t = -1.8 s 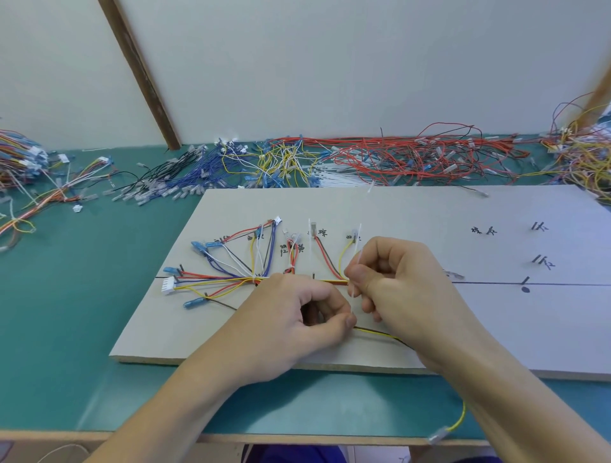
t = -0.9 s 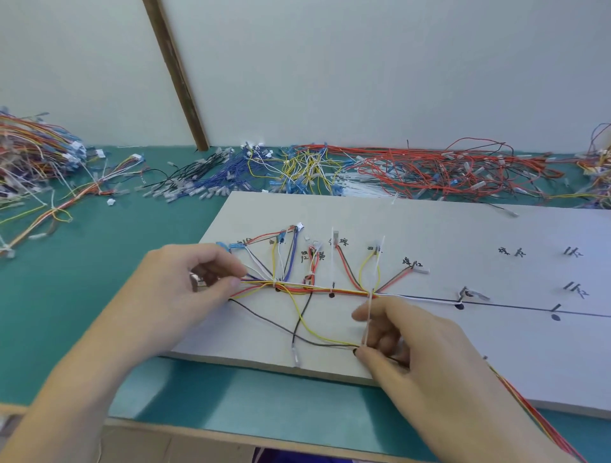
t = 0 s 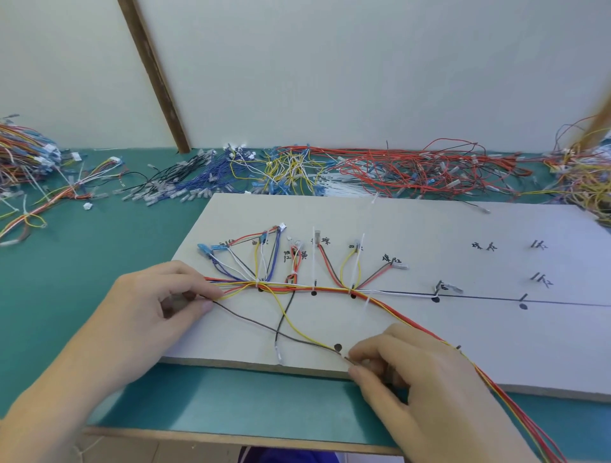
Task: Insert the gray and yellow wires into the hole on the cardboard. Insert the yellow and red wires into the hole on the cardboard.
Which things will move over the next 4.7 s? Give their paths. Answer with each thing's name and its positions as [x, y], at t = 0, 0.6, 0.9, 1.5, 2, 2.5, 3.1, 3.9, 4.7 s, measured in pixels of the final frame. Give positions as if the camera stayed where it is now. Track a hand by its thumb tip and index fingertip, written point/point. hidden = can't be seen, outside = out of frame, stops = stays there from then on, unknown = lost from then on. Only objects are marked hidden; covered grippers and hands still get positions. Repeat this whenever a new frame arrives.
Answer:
gray and yellow wire pair: [340, 353] [246, 346] stops
long yellow wire: [456, 351] [456, 351] [456, 351] [456, 351] [456, 351] [456, 351] [456, 351] [354, 343] [379, 320]
left hand: [208, 307]/[222, 302] [242, 240]/[242, 226] [230, 243]/[239, 237] [253, 257]/[259, 248] [228, 250]/[248, 249] [185, 257]/[226, 250] [126, 266]/[178, 244] [338, 343]/[343, 324] [345, 314]/[346, 309]
right hand: [347, 374]/[344, 368] [594, 240]/[577, 228] [555, 236]/[537, 223] [530, 226]/[511, 219] [539, 235]/[513, 216] [511, 237]/[496, 212] [448, 233]/[435, 219] [351, 351]/[348, 342] [409, 325]/[393, 337]

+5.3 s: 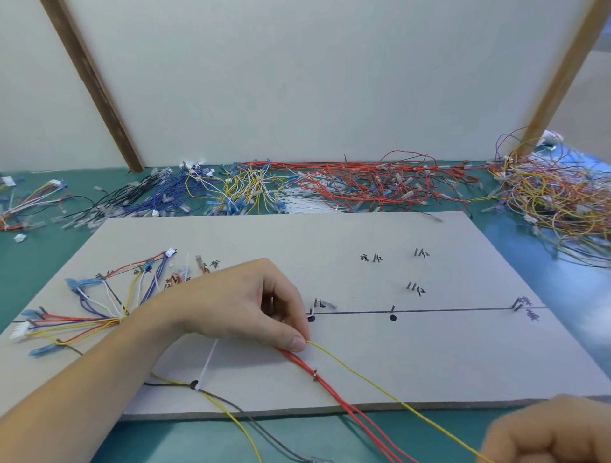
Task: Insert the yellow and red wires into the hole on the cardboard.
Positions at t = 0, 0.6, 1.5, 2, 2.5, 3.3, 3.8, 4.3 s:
long yellow wire: [348, 368] [376, 325] [372, 313] [369, 313] [366, 313] [367, 315] [360, 316] [360, 316]
short red wire: [315, 375] [315, 375] [315, 375] [315, 375] [315, 375] [315, 375] [314, 372] [322, 350]
joined red and black wire: [363, 416] [363, 416] [363, 416] [363, 416] [363, 416] [363, 416] [363, 416] [400, 424]
left hand: [305, 341]/[308, 338] [329, 322]/[329, 322] [321, 317]/[334, 318] [308, 318]/[325, 313] [302, 312]/[322, 301] [312, 325]/[317, 312] [304, 292]/[300, 289] [304, 354]/[308, 345]

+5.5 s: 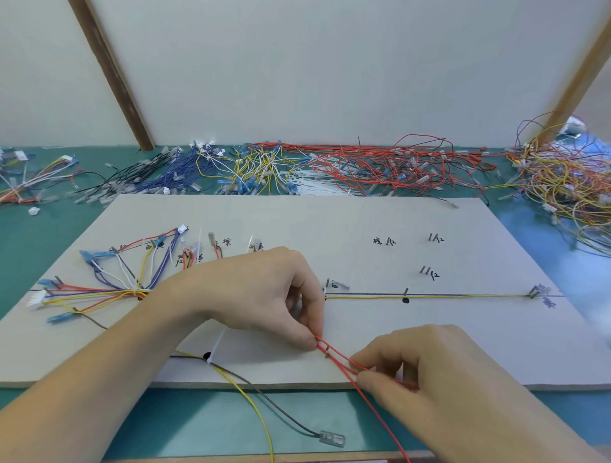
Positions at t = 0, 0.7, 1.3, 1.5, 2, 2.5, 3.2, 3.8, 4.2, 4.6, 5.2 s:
short red wire: [336, 352] [392, 295] [415, 286] [418, 282] [419, 276] [420, 280] [425, 274] [425, 271] [427, 271] [427, 270] [419, 281]
joined red and black wire: [368, 375] [391, 398] stops
left hand: [316, 341]/[316, 337] [343, 291]/[351, 291] [400, 287]/[409, 287] [405, 290]/[417, 285] [409, 290]/[422, 285] [408, 289]/[423, 279] [413, 288]/[421, 280] [413, 288]/[421, 279] [414, 287]/[421, 280] [415, 287]/[426, 281] [389, 272]/[409, 266]
right hand: [353, 372]/[333, 354] [441, 293]/[438, 294] [426, 272]/[432, 265] [427, 266]/[429, 260] [429, 266]/[424, 261] [437, 267]/[429, 264] [432, 265]/[425, 267] [430, 265]/[419, 267] [431, 266]/[421, 266] [436, 266]/[419, 268] [431, 280]/[410, 268]

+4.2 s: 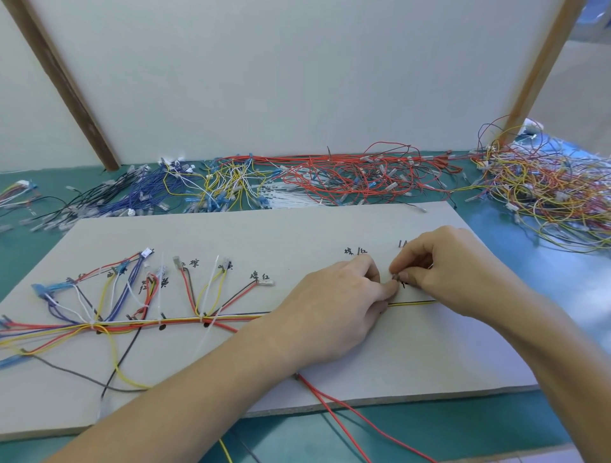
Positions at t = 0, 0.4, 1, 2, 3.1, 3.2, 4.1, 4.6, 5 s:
short red wire: [395, 280] [396, 279] [380, 291] stops
joined red and black wire: [361, 416] [361, 416] [361, 416] [314, 378] [397, 319] [404, 312] [438, 280] [380, 247] [375, 242]
left hand: [384, 297]/[392, 288] [385, 297]/[397, 290] [357, 284]/[378, 277] [323, 295]/[324, 293] [336, 302]/[343, 295] [338, 309]/[345, 304] [371, 300]/[384, 299] [370, 301]/[387, 298] [372, 299]/[389, 296]
right hand: [401, 274]/[390, 275] [406, 273]/[389, 276] [397, 291]/[377, 280] [310, 379]/[321, 386] [410, 316]/[407, 321] [419, 314]/[414, 312] [442, 270]/[442, 274] [385, 230]/[369, 232] [377, 229]/[371, 235]

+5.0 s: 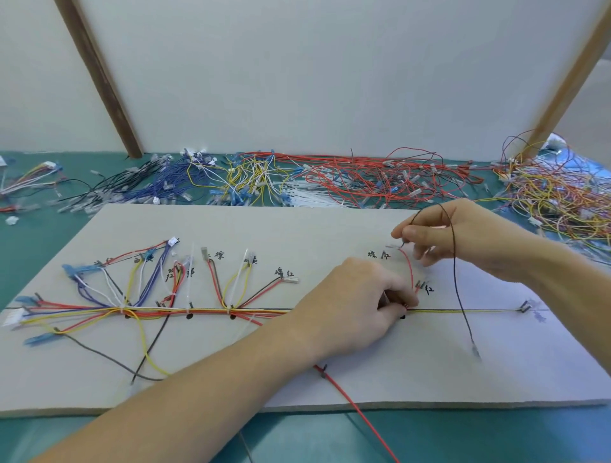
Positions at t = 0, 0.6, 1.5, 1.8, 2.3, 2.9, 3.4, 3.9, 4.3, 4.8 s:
joined red and black wire: [402, 247] [412, 244] [389, 252] [385, 252] [370, 253] [372, 259] [372, 271] [382, 270] [390, 272] [403, 308]
left hand: [398, 303]/[415, 302] [396, 304]/[415, 304] [397, 307]/[415, 307] [397, 306]/[417, 307] [398, 305]/[414, 305] [333, 258]/[363, 228] [359, 255]/[375, 252] [363, 271]/[396, 270] [383, 280]/[396, 272] [398, 293]/[413, 294]
right hand: [404, 234]/[397, 240] [412, 230]/[402, 238] [385, 247]/[390, 253] [376, 249]/[381, 252] [379, 249]/[373, 258] [374, 255]/[367, 256] [381, 266]/[374, 268] [392, 302]/[384, 299] [399, 308]/[387, 300] [433, 348]/[414, 328]

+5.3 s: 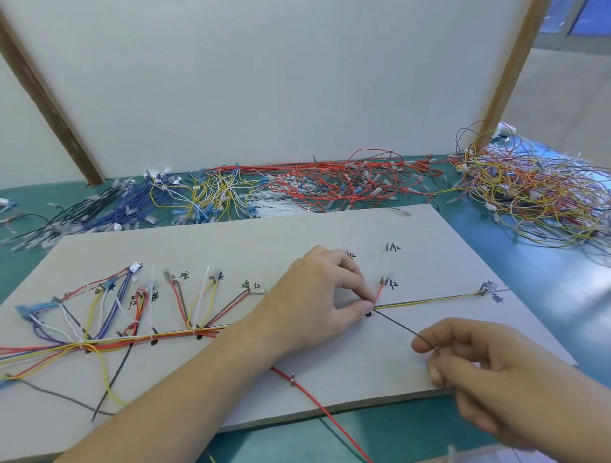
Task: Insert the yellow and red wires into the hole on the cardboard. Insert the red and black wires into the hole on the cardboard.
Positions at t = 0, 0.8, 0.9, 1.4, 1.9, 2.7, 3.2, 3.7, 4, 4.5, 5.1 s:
joined red and black wire: [375, 310] [384, 304] [382, 304] [381, 304] [379, 304] [355, 269] stops
left hand: [371, 303]/[377, 299] [370, 303]/[377, 302] [370, 303]/[378, 301] [370, 302]/[378, 301] [370, 302]/[377, 300] [308, 271]/[313, 258] outside outside outside unknown
right hand: [437, 360]/[415, 355] [494, 297]/[497, 297] [495, 292]/[493, 289] [486, 285]/[486, 290] [490, 296]/[487, 288] [496, 303]/[484, 295] [495, 294]/[490, 286] [487, 296]/[484, 284] [483, 299]/[485, 278] [519, 284]/[515, 264] [493, 287]/[485, 274]

